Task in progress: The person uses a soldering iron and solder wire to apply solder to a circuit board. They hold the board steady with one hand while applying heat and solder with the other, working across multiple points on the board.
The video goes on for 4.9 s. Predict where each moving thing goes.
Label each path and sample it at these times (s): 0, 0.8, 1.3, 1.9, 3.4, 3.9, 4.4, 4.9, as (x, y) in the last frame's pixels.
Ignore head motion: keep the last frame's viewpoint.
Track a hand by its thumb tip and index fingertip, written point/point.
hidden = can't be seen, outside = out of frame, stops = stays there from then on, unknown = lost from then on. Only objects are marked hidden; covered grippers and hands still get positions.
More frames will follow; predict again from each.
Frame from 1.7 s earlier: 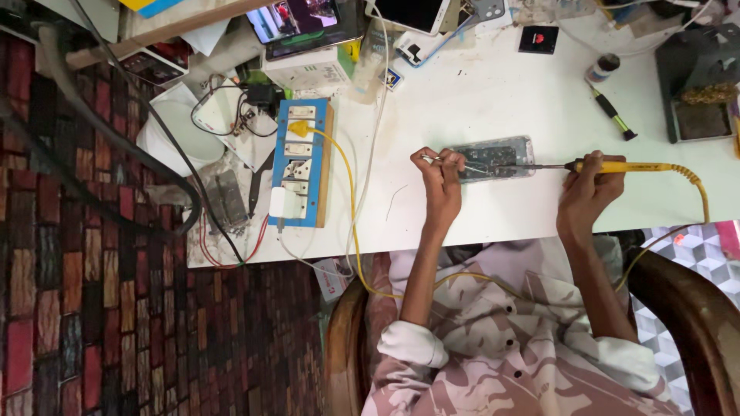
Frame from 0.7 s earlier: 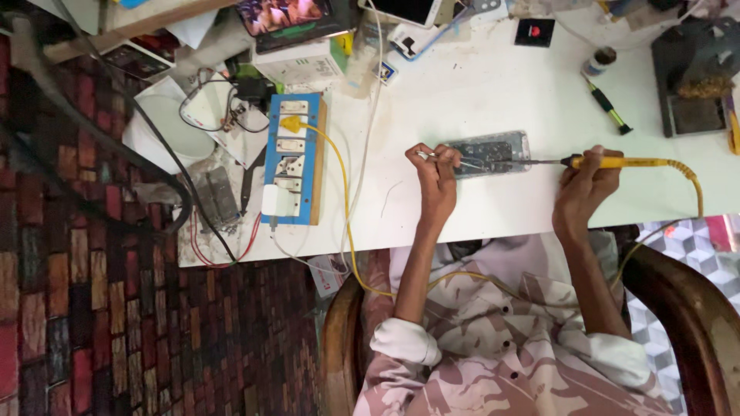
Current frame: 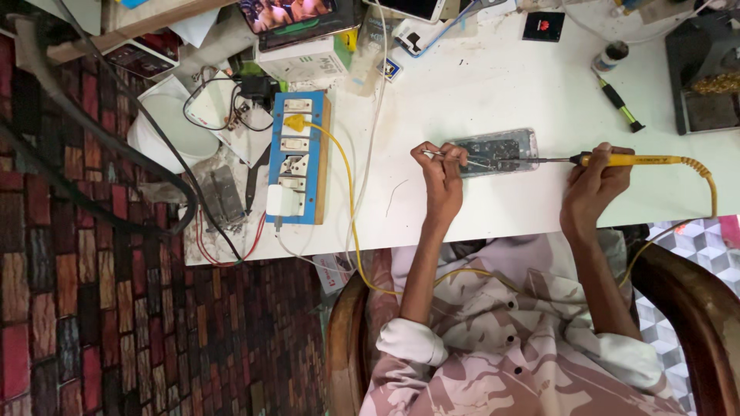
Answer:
yellow soldering iron: (605, 159) (597, 173) (596, 174) (593, 178) (587, 165) (588, 161) (588, 160) (588, 171)
metal tweezers: (454, 158) (448, 170) (446, 171) (440, 174) (432, 165) (437, 163) (440, 162) (439, 174)
left hand: (453, 150)/(441, 152) (444, 163)/(434, 166) (443, 164)/(432, 166) (437, 164)/(426, 166) (424, 152)/(417, 155) (428, 154)/(424, 158) (433, 153)/(426, 158) (437, 168)/(426, 161)
right hand: (607, 143)/(599, 155) (598, 159)/(590, 168) (596, 159)/(589, 169) (599, 164)/(591, 169) (593, 150)/(584, 158) (590, 148)/(582, 158) (590, 145)/(587, 149) (589, 160)/(584, 164)

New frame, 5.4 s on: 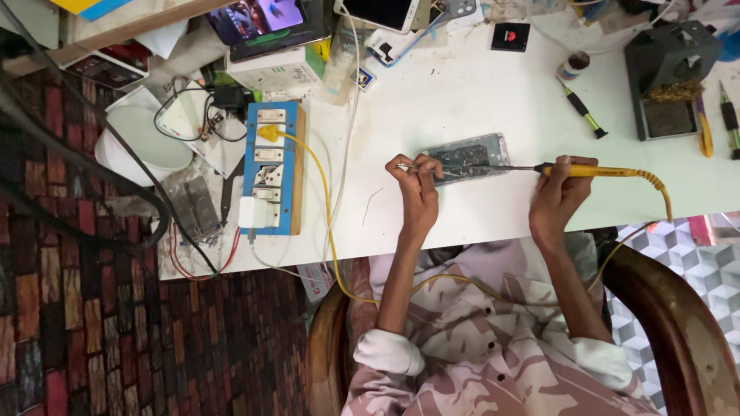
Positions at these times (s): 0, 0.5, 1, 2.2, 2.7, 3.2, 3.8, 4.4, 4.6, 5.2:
yellow soldering iron: (568, 170) (553, 190) (538, 214) (586, 175) (566, 162) (575, 161) stops
right hand: (565, 157)/(562, 159) (543, 179)/(550, 180) (520, 200)/(531, 198) (592, 164)/(584, 165) (567, 150)/(563, 154) (576, 148)/(569, 155) (575, 150)/(571, 159) (574, 153)/(571, 163) (578, 152)/(573, 162) (577, 150)/(574, 158)

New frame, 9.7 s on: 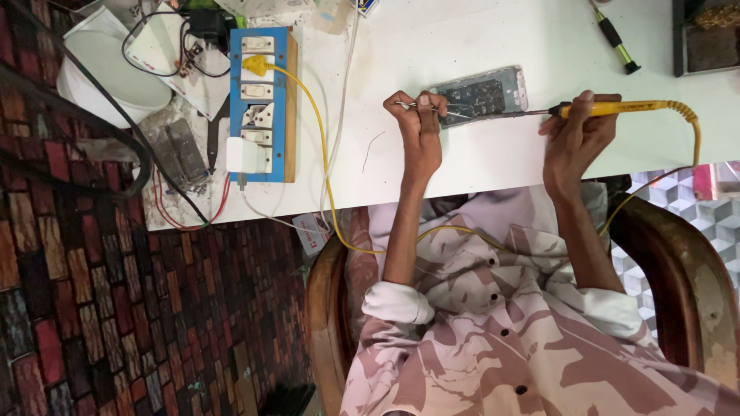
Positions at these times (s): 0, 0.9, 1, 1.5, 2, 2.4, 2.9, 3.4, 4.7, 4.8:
right hand: (590, 93)/(579, 104) (594, 90)/(581, 100) (593, 89)/(580, 99) (589, 88)/(577, 99) (591, 86)/(578, 97) (597, 91)/(586, 99) (600, 90)/(587, 97) (578, 104)/(576, 111) (586, 94)/(580, 99) (584, 96)/(576, 105)

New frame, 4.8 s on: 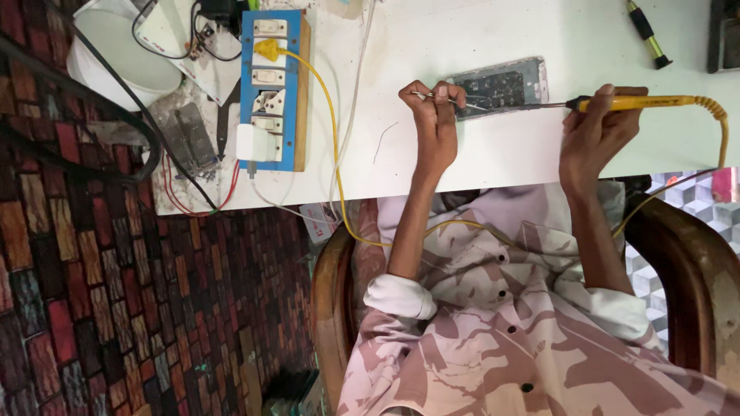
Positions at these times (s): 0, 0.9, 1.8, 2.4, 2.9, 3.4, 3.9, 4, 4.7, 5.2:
metal tweezers: (449, 101) (449, 98) (452, 90) (452, 86) (451, 86) (449, 88) (448, 90) (448, 90) (451, 87) (453, 85)
left hand: (441, 87)/(433, 94) (439, 83)/(431, 90) (444, 75)/(435, 83) (443, 71)/(434, 78) (442, 72)/(433, 79) (440, 73)/(432, 80) (439, 74)/(431, 82) (439, 74)/(431, 83) (443, 70)/(434, 77) (444, 70)/(437, 77)
right hand: (610, 86)/(600, 95) (629, 87)/(616, 96) (623, 88)/(616, 92) (615, 83)/(610, 86) (603, 85)/(599, 89) (616, 88)/(606, 92) (616, 89)/(606, 91) (614, 87)/(603, 89) (617, 83)/(610, 81) (616, 76)/(606, 81)

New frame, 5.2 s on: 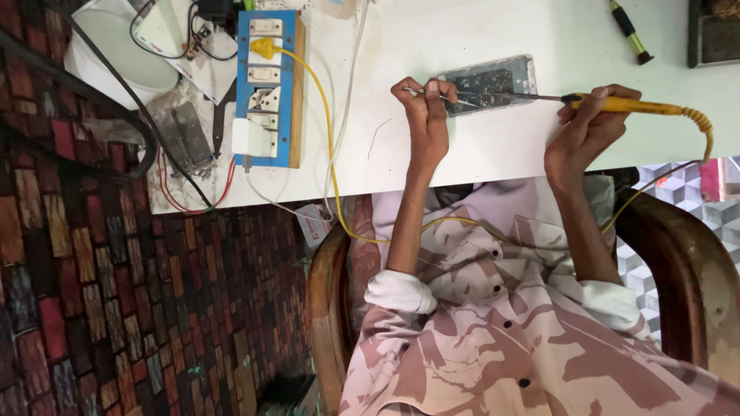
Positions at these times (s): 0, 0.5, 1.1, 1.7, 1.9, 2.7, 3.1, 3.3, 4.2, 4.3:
yellow soldering iron: (598, 103) (591, 105) (599, 100) (604, 99) (604, 94) (601, 94) (610, 93) (611, 97) (616, 76) (608, 82)
metal tweezers: (441, 97) (440, 94) (443, 92) (445, 92) (442, 95) (443, 94) (450, 90) (449, 93) (449, 82) (447, 85)
left hand: (431, 82)/(424, 90) (431, 81)/(424, 88) (434, 77)/(427, 84) (438, 79)/(429, 87) (436, 82)/(427, 89) (438, 82)/(428, 88) (443, 77)/(434, 81) (442, 78)/(433, 83) (444, 68)/(433, 74) (441, 71)/(430, 76)
right hand: (605, 90)/(595, 94) (590, 91)/(585, 96) (605, 86)/(596, 89) (611, 84)/(602, 88) (609, 77)/(603, 81) (603, 78)/(591, 88) (613, 76)/(606, 83) (615, 78)/(606, 89) (617, 59)/(608, 69) (615, 61)/(603, 72)

